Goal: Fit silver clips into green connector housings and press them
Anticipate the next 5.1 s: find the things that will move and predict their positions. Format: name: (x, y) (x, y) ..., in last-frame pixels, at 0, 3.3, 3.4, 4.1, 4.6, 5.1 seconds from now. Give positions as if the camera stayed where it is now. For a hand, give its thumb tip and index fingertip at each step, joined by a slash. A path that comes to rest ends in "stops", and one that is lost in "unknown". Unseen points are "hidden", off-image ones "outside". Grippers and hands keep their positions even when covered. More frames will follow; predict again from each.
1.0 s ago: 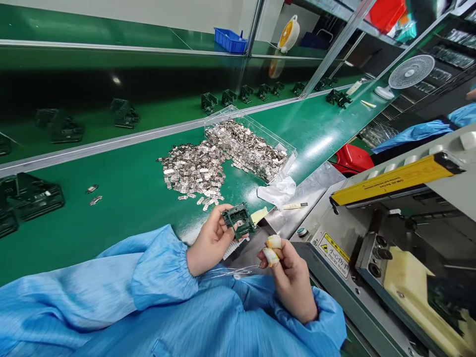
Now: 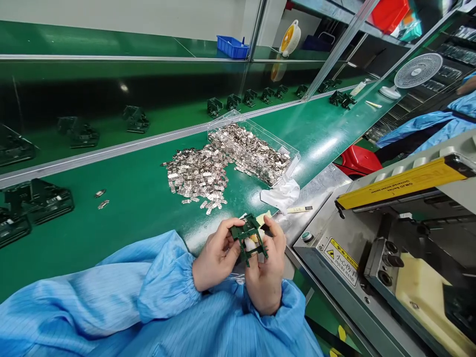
green connector housing: (461, 309) (181, 105) (189, 106) stops
green connector housing: (135, 119) hidden hidden (178, 213) (167, 227) (164, 220)
left hand: (243, 242)/(244, 226) (191, 110)/(173, 100) (184, 111)/(164, 96) (190, 213)/(178, 206) (163, 250)/(158, 203) (166, 233)/(163, 210)

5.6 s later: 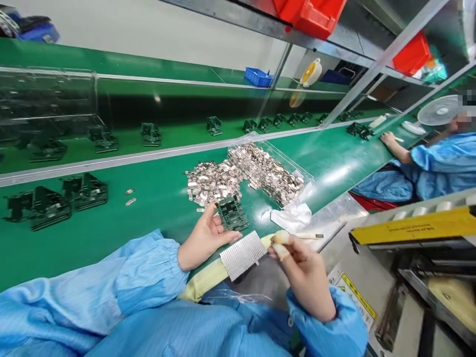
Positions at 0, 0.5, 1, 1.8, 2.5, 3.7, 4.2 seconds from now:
green connector housing: (231, 213) (251, 235) (252, 241) (260, 259) (255, 259) (254, 243) (255, 243)
left hand: (242, 236)/(224, 218) (261, 259)/(245, 232) (257, 261)/(246, 228) (255, 263)/(260, 245) (251, 260)/(254, 245) (258, 248)/(253, 232) (255, 247)/(252, 230)
right hand: (277, 243)/(271, 239) (263, 261)/(266, 259) (263, 266)/(260, 260) (261, 264)/(262, 264) (258, 260)/(265, 259) (255, 263)/(248, 274) (249, 274)/(245, 271)

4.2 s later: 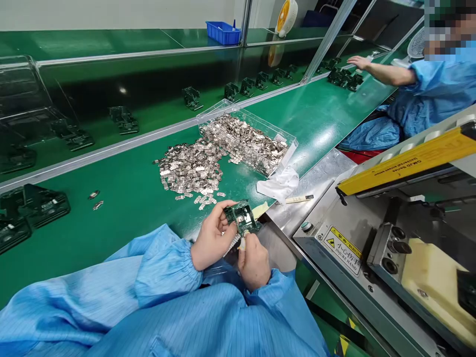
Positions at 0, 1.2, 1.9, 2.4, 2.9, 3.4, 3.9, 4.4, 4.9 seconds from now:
green connector housing: (242, 217) (235, 215) (238, 218) (242, 224) (246, 226) (246, 228) (249, 233) (248, 231) (250, 240)
left hand: (240, 220)/(236, 205) (236, 220)/(230, 205) (236, 221)/(233, 206) (237, 226)/(237, 210) (238, 230)/(240, 214) (242, 233)/(241, 217) (245, 238)/(245, 222) (248, 239)/(246, 222) (249, 244)/(248, 228)
right hand: (243, 246)/(238, 244) (263, 245)/(261, 243) (257, 238)/(253, 236) (250, 231)/(244, 226) (246, 227)/(246, 229) (248, 231)/(246, 227) (246, 233)/(250, 234) (251, 235)/(256, 233) (247, 238)/(260, 232)

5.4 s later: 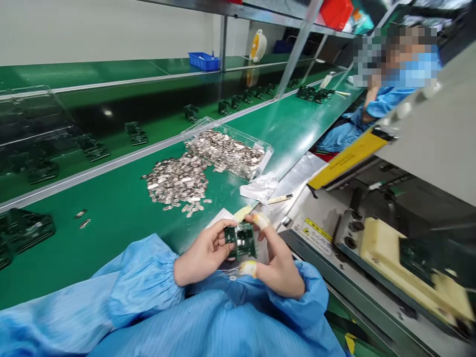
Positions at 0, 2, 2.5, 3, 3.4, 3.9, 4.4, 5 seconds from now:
green connector housing: (431, 266) (286, 229) (167, 99) (173, 116) stops
green connector housing: (135, 133) (135, 133) (138, 128) (140, 123) (144, 211) (133, 240) (133, 236) (136, 229)
left hand: (241, 248)/(238, 229) (287, 248)/(295, 229) (178, 103)/(163, 99) (152, 120)/(136, 116) (170, 211)/(155, 201) (140, 260)/(121, 219) (142, 247)/(134, 225) (148, 238)/(139, 219)

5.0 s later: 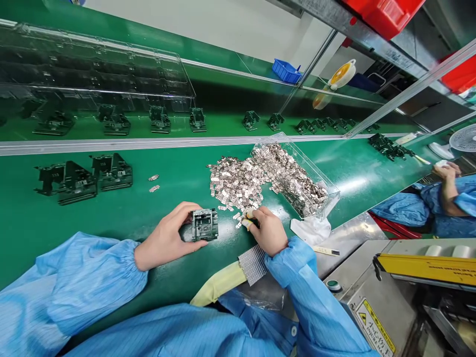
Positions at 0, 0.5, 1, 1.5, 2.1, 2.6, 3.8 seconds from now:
green connector housing: (204, 225) (227, 224) (274, 261) (276, 266) (270, 268) (265, 278) (288, 252)
left hand: (206, 237)/(205, 214) (235, 244)/(222, 214) (278, 278)/(273, 247) (274, 275)/(275, 254) (274, 275)/(271, 254) (272, 290)/(270, 268) (296, 260)/(286, 240)
right hand: (248, 221)/(248, 222) (279, 251)/(274, 244) (286, 278)/(285, 275) (278, 276)/(275, 272) (275, 270)/(280, 266) (277, 285)/(279, 285) (303, 285)/(301, 279)

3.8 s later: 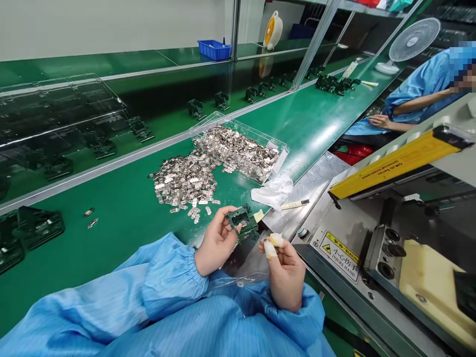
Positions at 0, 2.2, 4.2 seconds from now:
green connector housing: (466, 296) outside (176, 110)
green connector housing: (243, 222) outside hidden
green connector housing: (140, 129) hidden (149, 115)
left hand: (244, 226)/(237, 212) outside (178, 117)/(165, 108)
right hand: (265, 245)/(266, 240) outside (243, 190)/(238, 183)

